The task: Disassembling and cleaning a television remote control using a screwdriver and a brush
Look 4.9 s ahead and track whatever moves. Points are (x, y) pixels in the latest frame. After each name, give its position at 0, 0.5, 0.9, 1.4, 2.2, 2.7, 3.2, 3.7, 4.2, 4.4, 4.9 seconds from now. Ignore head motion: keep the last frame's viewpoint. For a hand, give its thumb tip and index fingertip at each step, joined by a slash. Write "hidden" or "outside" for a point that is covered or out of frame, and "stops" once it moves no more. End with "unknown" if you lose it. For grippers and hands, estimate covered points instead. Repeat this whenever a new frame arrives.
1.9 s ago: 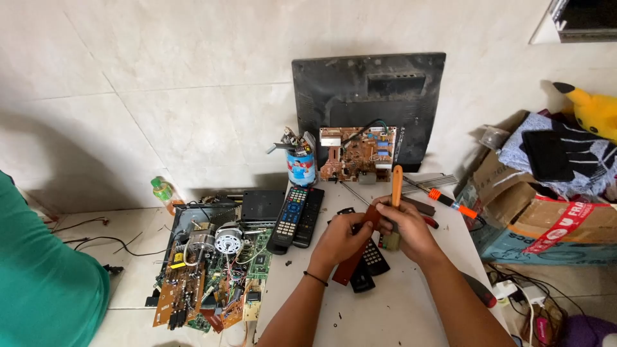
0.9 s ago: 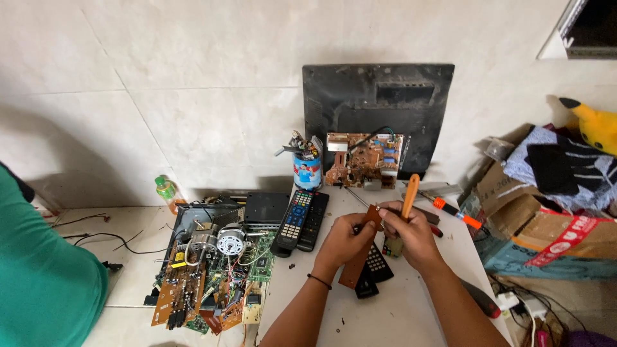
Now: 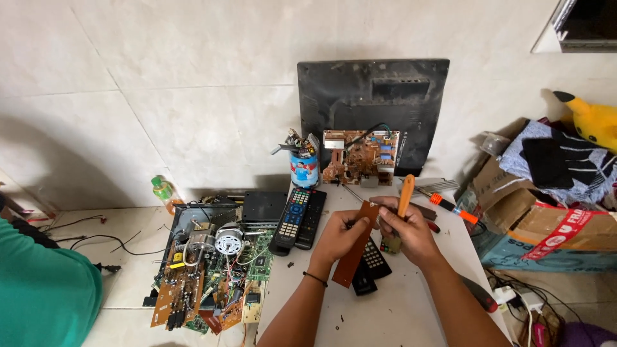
narrow brown and green remote circuit board: (356, 244) (355, 246) (356, 248) (356, 248) (356, 244) (358, 244) (360, 243) (361, 235) (354, 229) stops
orange-handled paintbrush: (401, 214) (402, 214) (405, 216) (404, 216) (402, 215) (401, 215) (403, 216) (407, 208) (429, 202) (410, 210) (396, 218)
left hand: (368, 212)/(357, 234) (369, 215)/(356, 236) (371, 217)/(356, 237) (369, 218)/(357, 238) (372, 212)/(363, 235) (374, 215)/(367, 237) (374, 215)/(370, 238) (376, 205)/(374, 213) (360, 217)/(368, 205) (357, 210)/(359, 198) (351, 205)/(352, 202)
right hand: (382, 210)/(373, 200) (382, 211)/(374, 201) (384, 212)/(376, 203) (382, 212)/(375, 202) (381, 210)/(373, 202) (378, 210)/(373, 202) (376, 209)/(373, 203) (383, 202)/(379, 194) (433, 189)/(402, 193) (389, 202)/(390, 188) (375, 215)/(373, 202)

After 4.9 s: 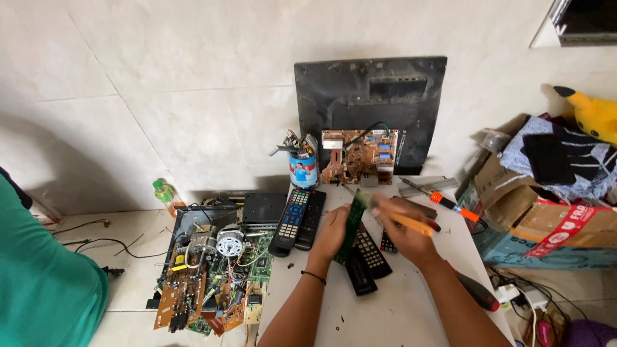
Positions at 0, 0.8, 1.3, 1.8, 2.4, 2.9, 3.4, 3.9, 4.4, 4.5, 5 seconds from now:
narrow brown and green remote circuit board: (351, 227) (350, 226) (350, 226) (350, 223) (344, 219) (336, 211) (338, 211) (343, 216) (349, 215) (350, 214) (356, 213)
orange-handled paintbrush: (395, 216) (386, 220) (389, 215) (410, 203) (403, 206) (377, 233) (378, 232) (395, 210) (386, 216) (393, 215) (404, 206)
black remote front shell with button holes: (369, 250) (369, 250) (369, 250) (369, 250) (369, 250) (366, 243) (367, 247) (375, 208) (360, 214) (356, 215) (342, 216)
left hand: (351, 204)/(352, 200) (349, 189)/(344, 203) (349, 190)/(347, 202) (350, 190)/(347, 203) (342, 191)/(342, 197) (344, 203)/(332, 196) (343, 208)/(331, 194) (348, 219)/(338, 197) (355, 203)/(354, 217) (351, 198)/(349, 217) (340, 199)/(333, 197)
right hand: (374, 213)/(372, 200) (370, 220)/(360, 215) (368, 217)/(363, 209) (390, 198)/(390, 186) (376, 198)/(380, 186) (361, 241)/(368, 227) (359, 243)/(375, 243) (376, 210)/(384, 212) (373, 211)/(371, 227) (379, 203)/(368, 217) (418, 186)/(389, 196)

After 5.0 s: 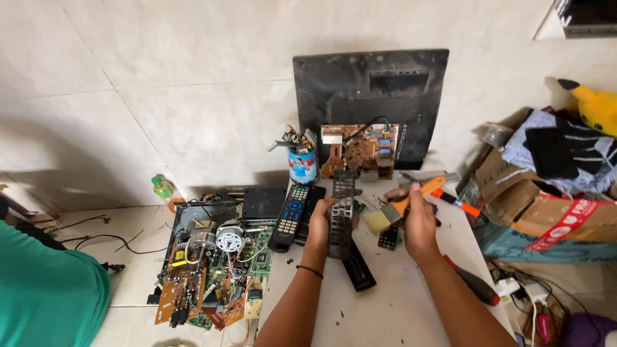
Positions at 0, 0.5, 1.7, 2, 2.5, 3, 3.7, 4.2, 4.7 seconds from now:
orange-handled paintbrush: (404, 204) (409, 196) (393, 214) (373, 218) (365, 231) (375, 224) (386, 214) (407, 198) (371, 229)
left hand: (339, 197)/(332, 195) (342, 201)/(355, 205) (341, 194)/(337, 199) (349, 196)/(347, 201) (347, 196)/(343, 203) (346, 196)/(342, 201) (337, 198)/(341, 198) (349, 197)/(349, 195) (339, 190)/(337, 193)
right hand: (417, 184)/(389, 194) (411, 186)/(398, 184) (367, 212)/(365, 201) (356, 223)/(350, 213) (353, 240)/(348, 231) (362, 227)/(355, 220) (374, 218)/(370, 208) (391, 194)/(392, 179) (356, 238)/(352, 228)

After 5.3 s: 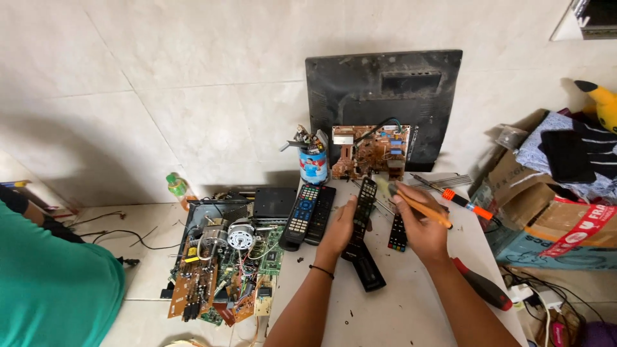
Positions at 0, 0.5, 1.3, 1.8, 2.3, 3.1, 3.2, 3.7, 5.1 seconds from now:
orange-handled paintbrush: (412, 203) (417, 200) (426, 197) (423, 197) (423, 194) (419, 186) (415, 191) (417, 204) (411, 202)
black remote front shell with button holes: (360, 218) (360, 212) (368, 199) (369, 200) (364, 198) (359, 198) (361, 198) (367, 195) (355, 204)
left hand: (358, 193)/(354, 200) (365, 199)/(365, 192) (375, 203)/(370, 181) (375, 205)/(369, 184) (371, 201)/(365, 182) (366, 196)/(363, 179) (367, 198)/(365, 181) (369, 198)/(367, 180) (347, 197)/(342, 193)
right hand: (397, 197)/(398, 184) (398, 194)/(401, 182) (411, 193)/(412, 179) (414, 193)/(406, 179) (425, 190)/(411, 177) (414, 181)/(401, 175) (407, 187)/(399, 194) (407, 201)/(405, 191) (409, 197)/(400, 191)

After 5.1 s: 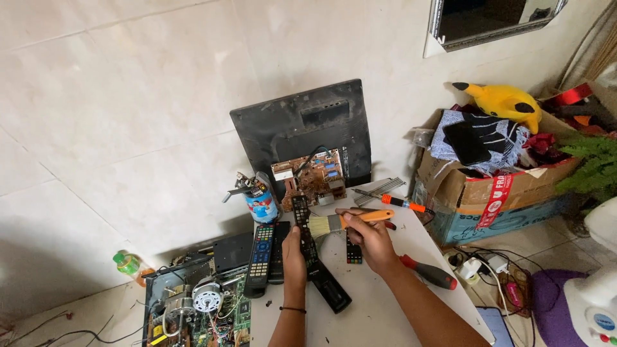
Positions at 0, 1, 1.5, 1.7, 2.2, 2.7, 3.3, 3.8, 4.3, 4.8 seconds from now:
orange-handled paintbrush: (351, 220) (349, 225) (343, 231) (336, 240) (331, 254) (336, 240) (333, 244) (332, 242) (332, 242) (334, 248)
black remote front shell with button holes: (306, 234) (303, 236) (296, 233) (293, 231) (290, 227) (292, 232) (285, 230) stops
left hand: (295, 231)/(293, 227) (292, 227)/(310, 240) (286, 228)/(286, 222) (284, 229)/(283, 225) (281, 226)/(280, 223) (281, 225)/(280, 221) (275, 232)/(274, 225) (270, 232)/(269, 227) stops
right hand: (348, 216)/(339, 212) (338, 227)/(335, 213) (335, 232)/(327, 220) (333, 236)/(321, 235) (323, 247)/(317, 250) (320, 245)/(317, 238) (322, 246)/(317, 245) (327, 244)/(319, 238) (324, 246)/(317, 240) (330, 241)/(321, 244)

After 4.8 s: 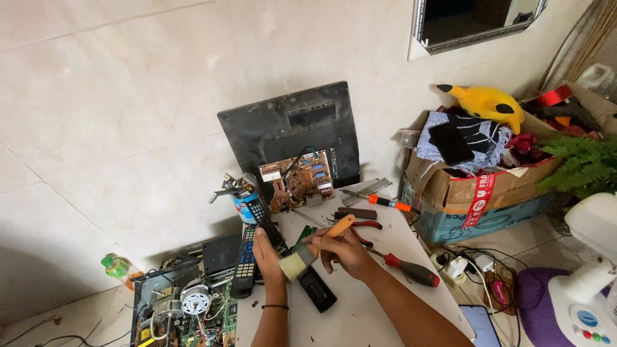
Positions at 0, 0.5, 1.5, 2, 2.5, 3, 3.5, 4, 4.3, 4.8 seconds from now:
orange-handled paintbrush: (317, 246) (324, 237) (326, 231) (334, 219) (343, 217) (331, 230) (328, 234) (327, 242) (327, 233) (332, 220)
black remote front shell with button holes: (269, 229) (278, 235) (287, 232) (296, 234) (292, 235) (297, 231) (294, 231) (290, 227) (286, 230) (262, 232)
left hand: (260, 234)/(257, 230) (266, 232)/(265, 226) (280, 230)/(277, 224) (288, 228)/(294, 214) (302, 233)/(282, 212) (300, 232)/(293, 213) (285, 224)/(290, 214) (281, 228)/(281, 217) (277, 236)/(277, 221) (253, 237)/(254, 224)
right hand: (314, 239)/(305, 243) (312, 238)/(307, 234) (324, 224)/(313, 224) (333, 213)/(326, 207) (334, 216)/(334, 202) (315, 233)/(308, 223) (317, 230)/(312, 220) (316, 236)/(314, 247) (317, 232)/(311, 223) (321, 219)/(314, 213)

